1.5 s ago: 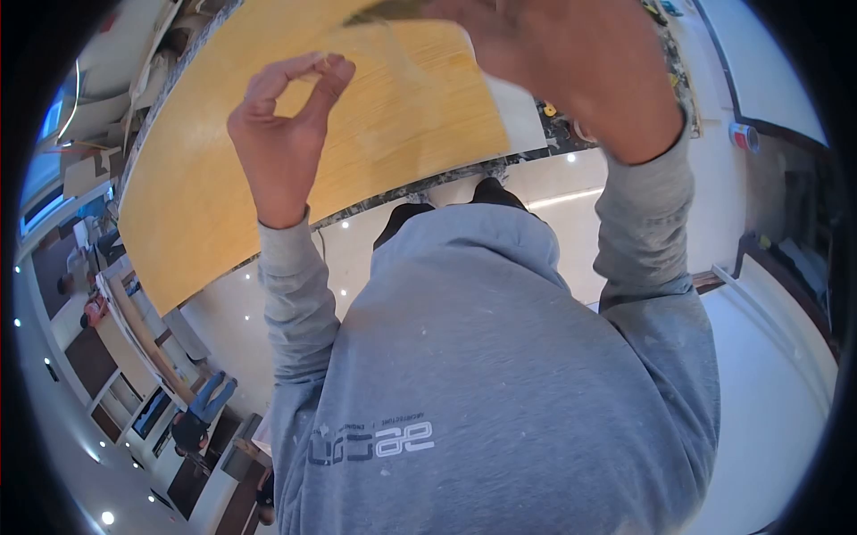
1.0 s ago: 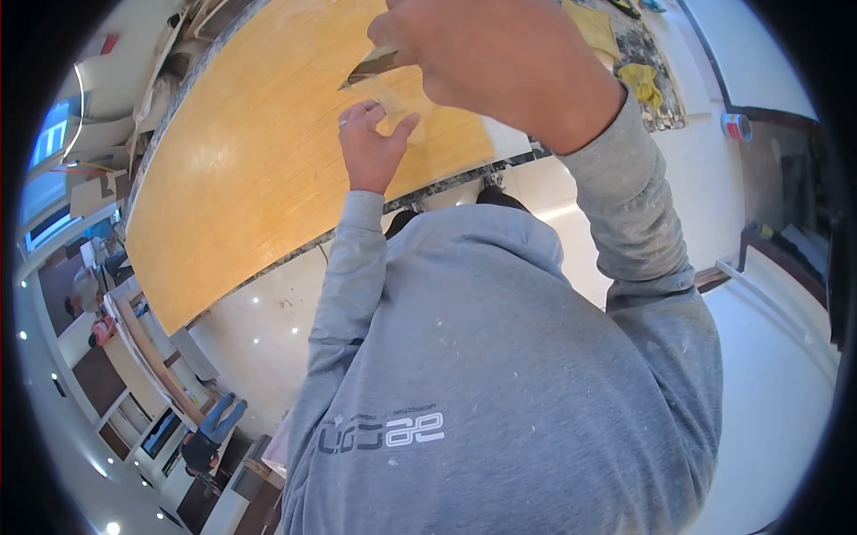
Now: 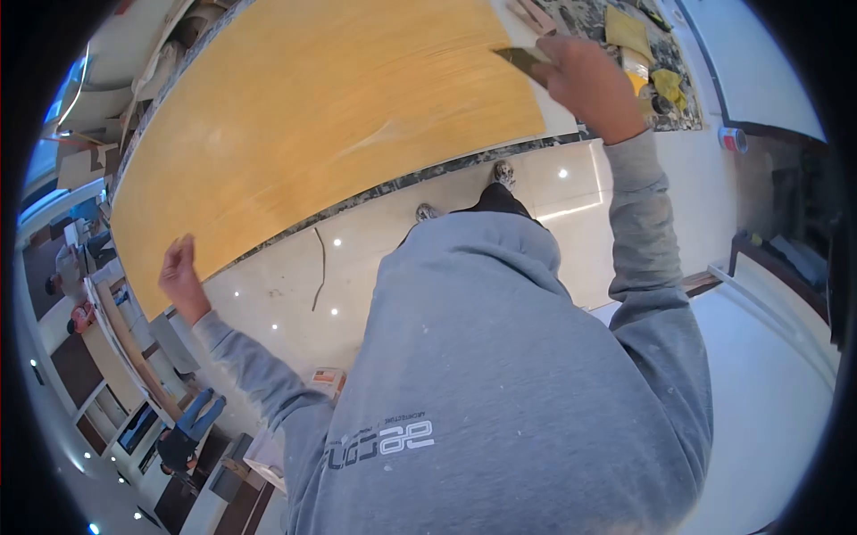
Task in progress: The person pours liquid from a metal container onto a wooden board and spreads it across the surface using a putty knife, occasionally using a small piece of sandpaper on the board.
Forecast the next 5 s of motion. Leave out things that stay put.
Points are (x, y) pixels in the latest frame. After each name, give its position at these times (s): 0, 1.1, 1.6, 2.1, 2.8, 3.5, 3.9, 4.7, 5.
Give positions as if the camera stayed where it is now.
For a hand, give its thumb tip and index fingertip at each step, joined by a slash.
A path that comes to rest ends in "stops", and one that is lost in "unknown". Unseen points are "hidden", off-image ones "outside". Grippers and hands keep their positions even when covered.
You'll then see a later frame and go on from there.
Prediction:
metal putty knife with cream handle: (525, 62) (436, 131) (452, 105) (442, 84) (503, 68) (486, 118) (499, 74) (520, 97) (551, 88)
small yellowish lump of dried glue: (188, 238) (290, 279) hidden hidden (333, 160) (348, 165) (369, 159) (468, 99) (362, 83)
left hand: (187, 241)/(185, 237) (292, 282)/(289, 280) (446, 366)/(442, 371) (361, 192)/(334, 184) (336, 162)/(325, 161) (358, 168)/(344, 165) (384, 165)/(368, 159) (470, 106)/(461, 98) (366, 87)/(356, 81)
right hand: (537, 64)/(542, 53) (431, 115)/(434, 105) (448, 87)/(453, 82) (447, 76)/(451, 66) (514, 72)/(518, 67) (488, 101)/(486, 98) (513, 77)/(514, 72) (539, 99)/(537, 90) (560, 90)/(568, 88)

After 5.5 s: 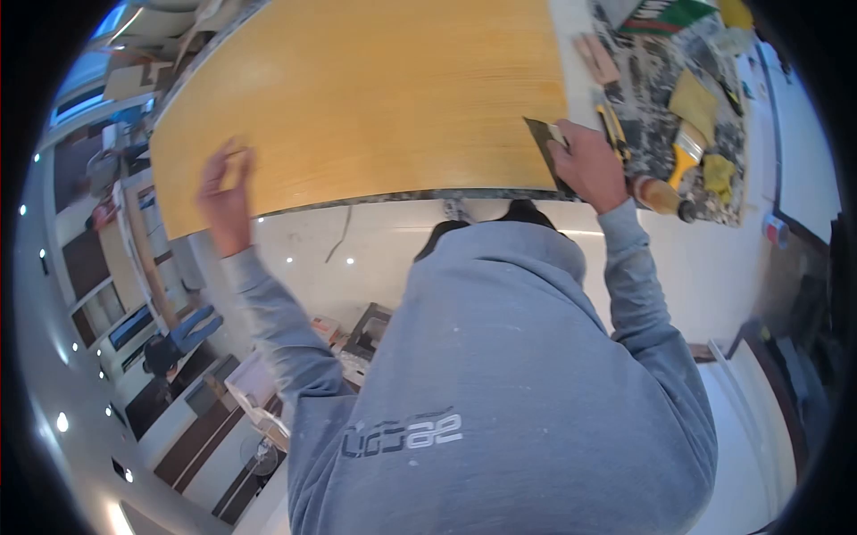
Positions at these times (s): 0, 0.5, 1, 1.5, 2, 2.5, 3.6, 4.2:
metal putty knife with cream handle: (545, 147) (486, 162) (471, 117) (460, 157) (481, 178) (537, 163) (420, 175) (411, 180)
small yellowish lump of dried glue: (241, 143) (365, 181) (347, 209) (358, 174) (437, 176) (380, 166) (330, 245) hidden
left hand: (246, 157)/(239, 147) (384, 202)/(366, 179) (364, 230)/(346, 209) (376, 204)/(358, 173) (441, 190)/(438, 171) (390, 173)/(389, 160) (339, 262)/(332, 244) (369, 289)/(369, 283)
right hand: (554, 143)/(558, 133) (483, 148)/(499, 142) (465, 95)/(469, 87) (472, 153)/(478, 140) (496, 177)/(494, 161) (542, 150)/(564, 154) (429, 178)/(425, 145) (413, 184)/(421, 166)

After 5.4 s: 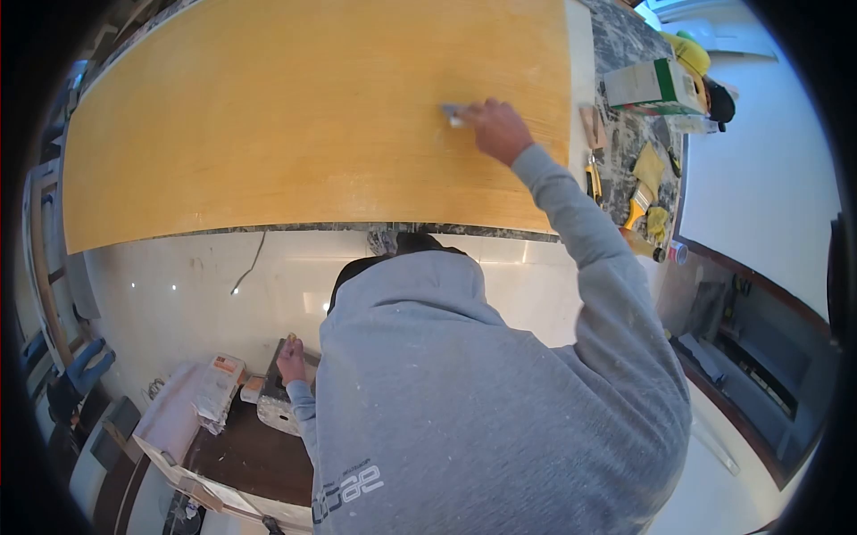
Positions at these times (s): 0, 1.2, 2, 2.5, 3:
metal putty knife with cream handle: (455, 115) (499, 142) (483, 122) (484, 212) (507, 292)
small yellowish lump of dried glue: hidden hidden hidden (302, 317) (309, 292)
left hand: (299, 340)/(294, 337) (315, 346)/(308, 341) (303, 331)/(298, 326) (296, 320)/(301, 314) (309, 306)/(308, 285)
right hand: (479, 128)/(461, 119) (526, 147)/(499, 140) (503, 141)/(483, 126) (501, 231)/(490, 212) (514, 299)/(509, 286)

